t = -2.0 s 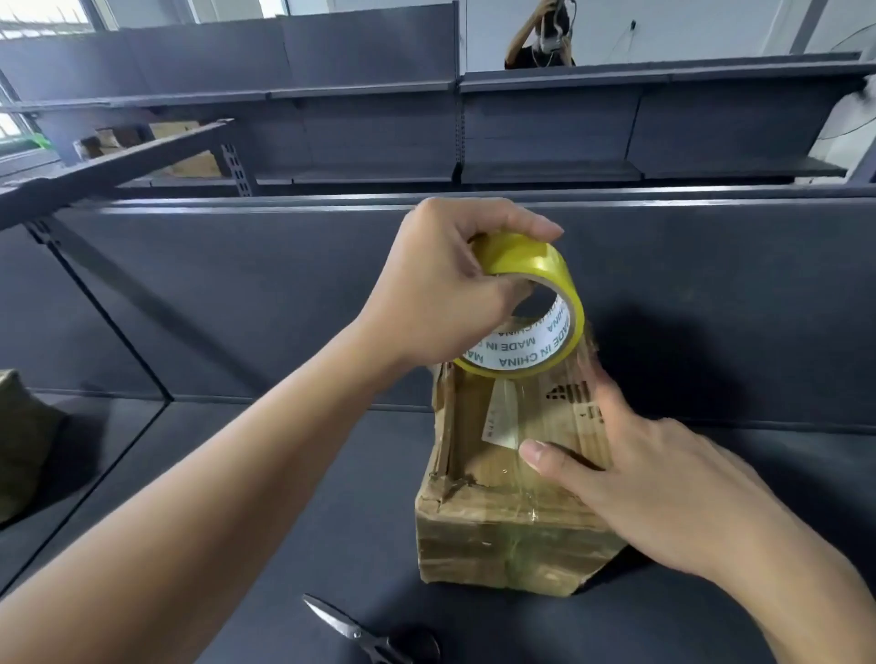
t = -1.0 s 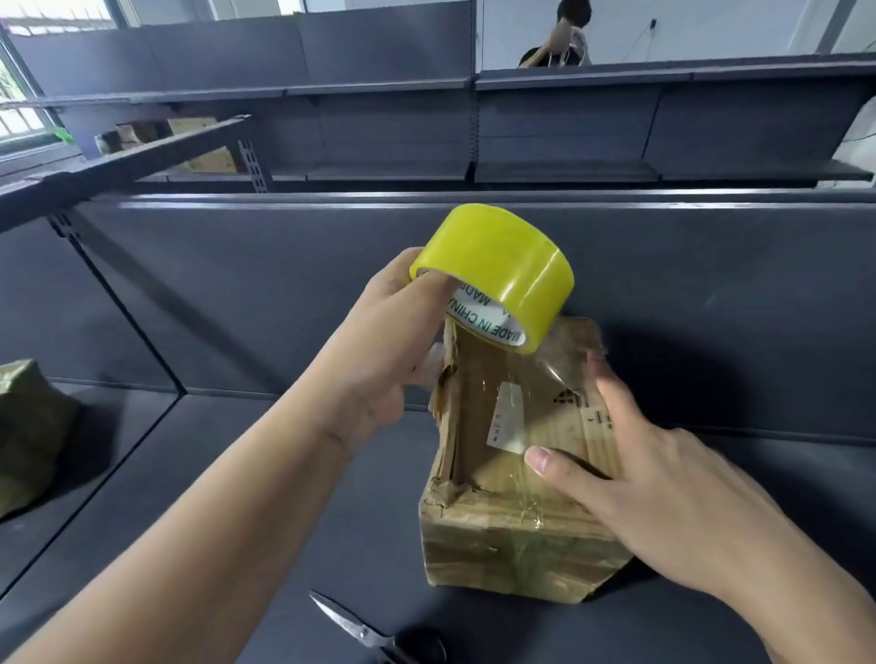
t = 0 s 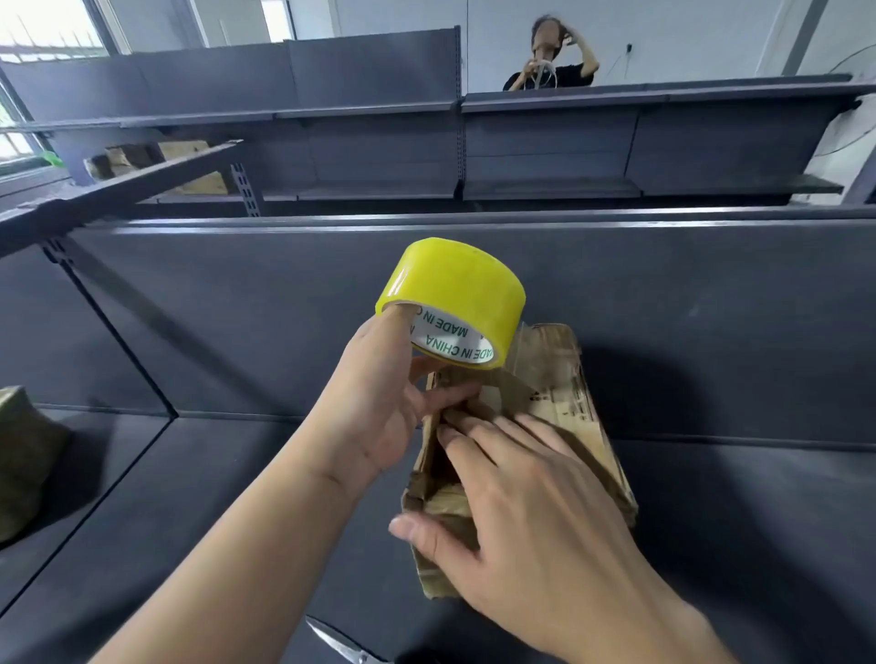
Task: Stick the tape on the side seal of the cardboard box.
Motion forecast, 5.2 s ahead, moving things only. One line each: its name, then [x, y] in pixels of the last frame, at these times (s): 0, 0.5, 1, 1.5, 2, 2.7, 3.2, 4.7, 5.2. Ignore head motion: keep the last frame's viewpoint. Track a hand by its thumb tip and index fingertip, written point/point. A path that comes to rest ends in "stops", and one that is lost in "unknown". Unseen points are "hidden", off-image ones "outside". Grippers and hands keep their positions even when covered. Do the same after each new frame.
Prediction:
yellow tape roll: [452, 303] [440, 311] [390, 334] [381, 374] [381, 399] [379, 379] [377, 390] [579, 431] [487, 409]
worn brown cardboard box: [520, 445] [522, 447] [520, 440] [507, 445] [490, 448] [511, 442] [517, 431] [540, 520] [532, 509]
left hand: [428, 303]/[452, 300] [418, 299]/[448, 302] [343, 337]/[380, 277] [329, 387]/[365, 314] [353, 416]/[356, 378] [355, 385]/[365, 329] [389, 410]/[382, 381] [540, 432]/[529, 392] [451, 411]/[509, 353]
right hand: [397, 510]/[444, 449] [408, 527]/[472, 441] [412, 524]/[472, 452] [399, 549]/[505, 375] [409, 512]/[536, 347] [387, 484]/[432, 395] [395, 522]/[432, 427] [589, 534]/[589, 432] [565, 569]/[617, 431]

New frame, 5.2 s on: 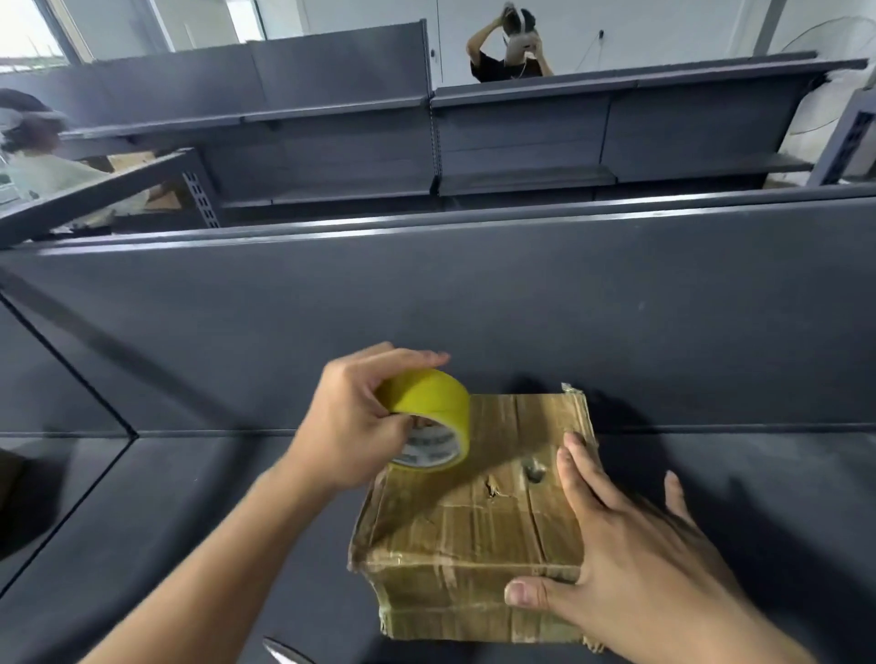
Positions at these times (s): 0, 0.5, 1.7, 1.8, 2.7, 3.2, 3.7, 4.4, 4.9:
yellow tape roll: [426, 418] [308, 465] [343, 496] [339, 494] [409, 337] [507, 342] [454, 344] [388, 442] [395, 439]
worn brown cardboard box: [476, 518] [471, 518] [488, 510] [495, 513] [427, 482] [494, 490] [497, 480] [491, 472] [490, 466]
left hand: [389, 422]/[446, 358] [284, 451]/[366, 425] [319, 507]/[356, 448] [319, 507]/[334, 450] [383, 348]/[382, 346] [487, 348]/[478, 324] [441, 336]/[460, 264] [381, 432]/[413, 396] [379, 433]/[420, 409]
right hand: [502, 580]/[566, 431] [502, 587]/[557, 433] [345, 570]/[352, 442] [349, 570]/[345, 450] [434, 447]/[458, 369] [494, 418]/[504, 368] [513, 424]/[548, 339] [509, 424]/[534, 337] [381, 457]/[399, 356]

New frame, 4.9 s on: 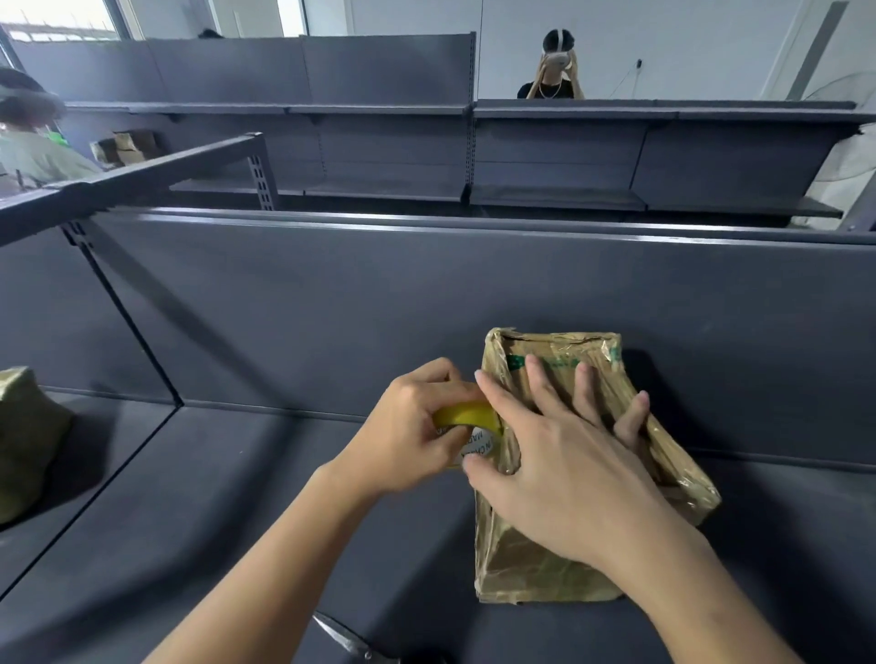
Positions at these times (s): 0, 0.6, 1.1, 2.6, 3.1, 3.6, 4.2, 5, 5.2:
yellow tape roll: [468, 430] [492, 403] [576, 404] [419, 441] [366, 494] [373, 504] [379, 507] [376, 488] [389, 470]
worn brown cardboard box: [575, 463] [598, 468] [564, 520] [535, 538] [533, 539] [523, 539] [541, 530] [562, 532] [575, 532]
left hand: [452, 423]/[495, 404] [479, 416]/[490, 397] [558, 397]/[544, 405] [424, 426]/[481, 426] [359, 472]/[427, 451] [399, 580]/[419, 459] [412, 558]/[421, 464] [416, 508]/[427, 501] [421, 494]/[441, 489]
right hand: [468, 443]/[485, 350] [559, 427]/[532, 371] [645, 476]/[622, 418] [609, 526]/[629, 453] [604, 527]/[624, 452] [566, 516]/[616, 454] [370, 603]/[419, 455] [419, 596]/[424, 581] [430, 584]/[436, 579]

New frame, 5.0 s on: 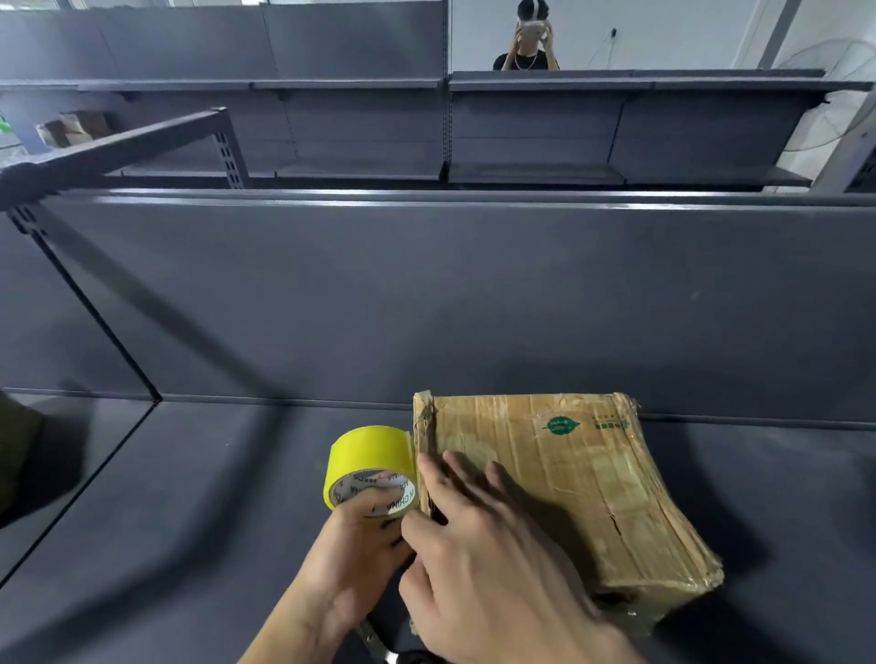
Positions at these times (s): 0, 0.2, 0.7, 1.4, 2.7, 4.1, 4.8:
yellow tape roll: [371, 472] [383, 453] [547, 330] [540, 336] [407, 437] [569, 380] [594, 404]
worn brown cardboard box: [561, 504] [575, 503] [529, 492] [543, 487] [509, 467] [627, 495] [562, 522]
left hand: [413, 489]/[423, 481] [417, 475]/[437, 470] [530, 349]/[524, 345] [505, 329]/[529, 248] [418, 448]/[441, 398] [535, 386]/[526, 323] [575, 397]/[572, 333]
right hand: [421, 576]/[426, 561] [434, 564]/[438, 559] [609, 464]/[578, 386] [587, 394]/[610, 320] [408, 475]/[498, 353] [703, 500]/[664, 382] [596, 492]/[604, 421]

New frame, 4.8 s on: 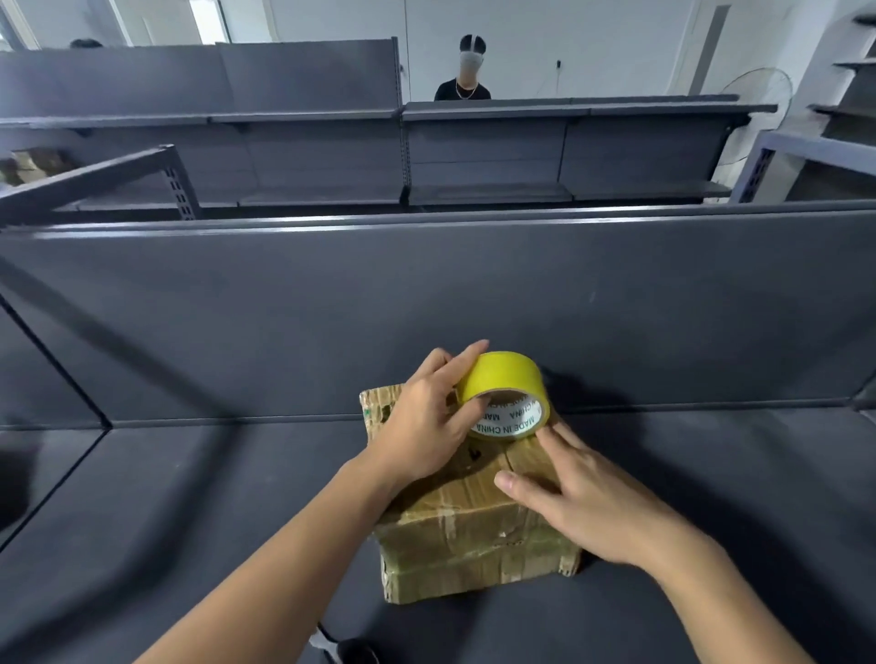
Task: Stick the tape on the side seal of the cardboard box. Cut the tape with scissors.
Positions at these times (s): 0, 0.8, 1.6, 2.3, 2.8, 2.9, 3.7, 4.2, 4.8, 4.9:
yellow tape roll: [502, 394] [396, 411] [307, 457] [319, 464] [314, 473] [300, 468] [320, 531] [375, 605] [491, 585] [534, 574]
worn brown cardboard box: [472, 500] [455, 476] [445, 468] [430, 450] [435, 451] [442, 452] [435, 468] [424, 487] [427, 475] [430, 484]
left hand: [485, 389]/[482, 334] [390, 406]/[443, 392] [298, 438]/[380, 415] [348, 505]/[375, 431] [352, 518]/[365, 421] [328, 505]/[369, 430] [384, 408]/[395, 430] [354, 448]/[379, 463] [369, 493]/[394, 473] [398, 512]/[410, 491]
right hand: [494, 467]/[514, 410] [486, 477]/[532, 405] [480, 475]/[519, 405] [357, 505]/[430, 416] [328, 519]/[349, 420] [320, 525]/[351, 424] [473, 460]/[565, 450] [488, 440]/[488, 412] [456, 395]/[461, 375] [453, 395]/[450, 371]

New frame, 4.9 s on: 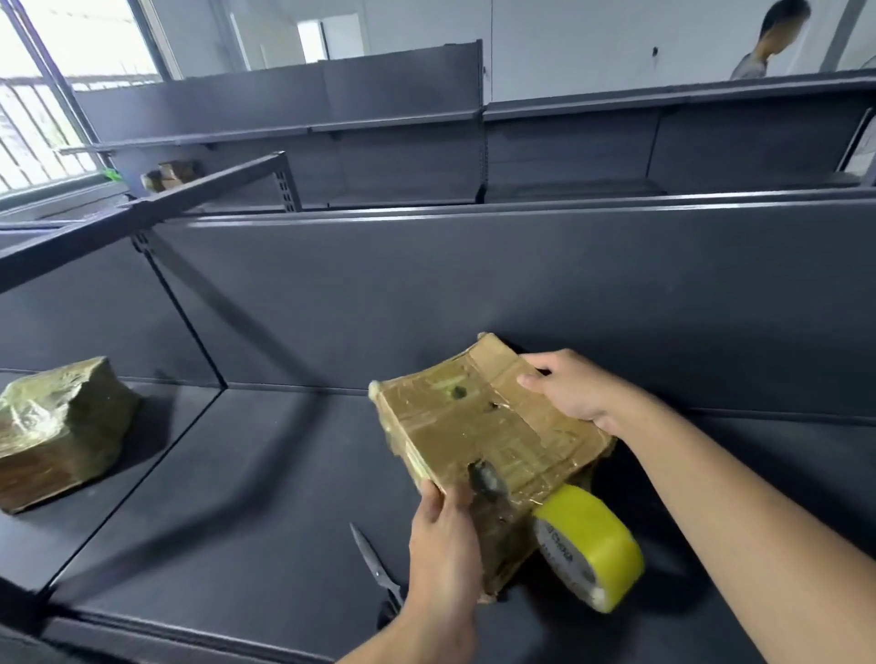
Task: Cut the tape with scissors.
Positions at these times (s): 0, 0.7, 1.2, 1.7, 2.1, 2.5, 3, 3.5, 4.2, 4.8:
yellow tape roll: [587, 548] [587, 433] [587, 433] [587, 433] [587, 433] [587, 433] [549, 400] [533, 384] [537, 367] [538, 365]
worn brown cardboard box: [490, 449] [452, 430] stops
black-handled scissors: [385, 582] [385, 582] [385, 582] [389, 579] [428, 565] [557, 538] [615, 474] [596, 473] [609, 453] [571, 424]
left hand: [459, 475]/[471, 459] [455, 540]/[451, 539] [480, 436]/[489, 382] [481, 432]/[482, 377] [479, 434]/[479, 378] [494, 346]/[499, 341] [528, 397]/[498, 385] [522, 386]/[512, 383] [529, 375]/[528, 370] [530, 372]/[529, 371]
right hand: [516, 377]/[515, 357] [458, 398]/[460, 402] [382, 597]/[421, 583] [417, 575]/[425, 556] [450, 575]/[470, 588] [553, 585]/[548, 581] [617, 525]/[601, 518] [590, 501]/[598, 512] [605, 468]/[627, 508] [569, 428]/[587, 476]

